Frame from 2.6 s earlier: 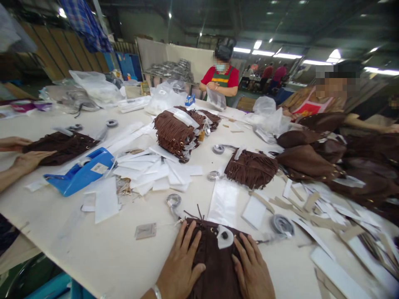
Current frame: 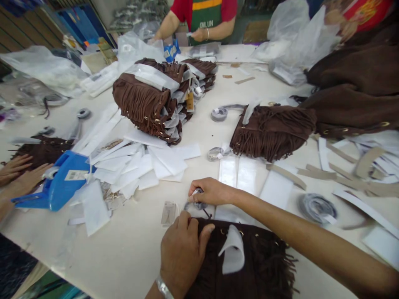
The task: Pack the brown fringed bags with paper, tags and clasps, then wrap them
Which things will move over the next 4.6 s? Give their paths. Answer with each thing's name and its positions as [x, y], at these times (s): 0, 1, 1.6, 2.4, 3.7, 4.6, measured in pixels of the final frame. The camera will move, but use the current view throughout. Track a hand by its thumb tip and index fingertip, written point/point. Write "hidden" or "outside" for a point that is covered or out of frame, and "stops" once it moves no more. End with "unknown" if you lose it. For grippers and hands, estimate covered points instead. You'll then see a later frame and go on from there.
brown fringed bag: [240, 262] [239, 259] [237, 259] [245, 260] [246, 264] [252, 261]
small wrapped coiled strap: [198, 199] [200, 201] [205, 208] hidden hidden hidden
large wrapped coiled strap: [317, 208] [317, 208] [317, 208] [317, 208] [249, 208] [251, 223]
left hand: [208, 227]/[199, 227] [202, 270]/[215, 269] [205, 229]/[209, 229] [207, 227]/[207, 220] [248, 239]/[249, 237] [248, 237]/[248, 240]
right hand: [190, 200]/[190, 196] [196, 196]/[195, 196] [204, 202]/[201, 198] [222, 227]/[221, 237] [250, 204]/[243, 196] [249, 222]/[240, 213]

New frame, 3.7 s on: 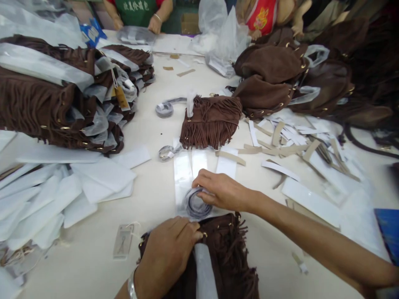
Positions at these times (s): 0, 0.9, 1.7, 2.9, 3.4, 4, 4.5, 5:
brown fringed bag: [199, 262] [203, 257] [203, 257] outside outside outside outside outside
large wrapped coiled strap: [198, 203] [203, 216] hidden hidden hidden hidden hidden hidden
white padding sheet: [310, 202] [310, 202] [310, 202] [310, 202] [310, 202] [303, 199] [368, 262] outside
left hand: [200, 235]/[202, 231] [198, 234]/[201, 235] [191, 225]/[192, 223] outside outside outside outside outside
right hand: [199, 198]/[192, 192] [201, 216]/[193, 210] [198, 219]/[197, 229] outside outside [345, 227]/[342, 211] outside outside

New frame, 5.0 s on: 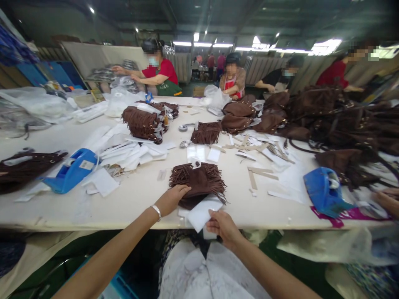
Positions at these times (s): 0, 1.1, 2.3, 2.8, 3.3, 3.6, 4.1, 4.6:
white padding sheet: [204, 213] [202, 205] [209, 203] [209, 203] [209, 203] [209, 203] hidden hidden
left hand: [178, 196]/[192, 188] [197, 207]/[198, 194] [195, 207]/[203, 194] [195, 207]/[202, 194] [194, 206]/[202, 196] [193, 206]/[201, 196] [189, 207]/[199, 197] [187, 207]/[199, 196]
right hand: [208, 210]/[210, 214] [202, 202]/[200, 209] [226, 197]/[223, 196] [242, 205]/[240, 208] [213, 203]/[207, 193] [219, 200]/[212, 192] [214, 171]/[218, 175] [212, 159]/[212, 157]

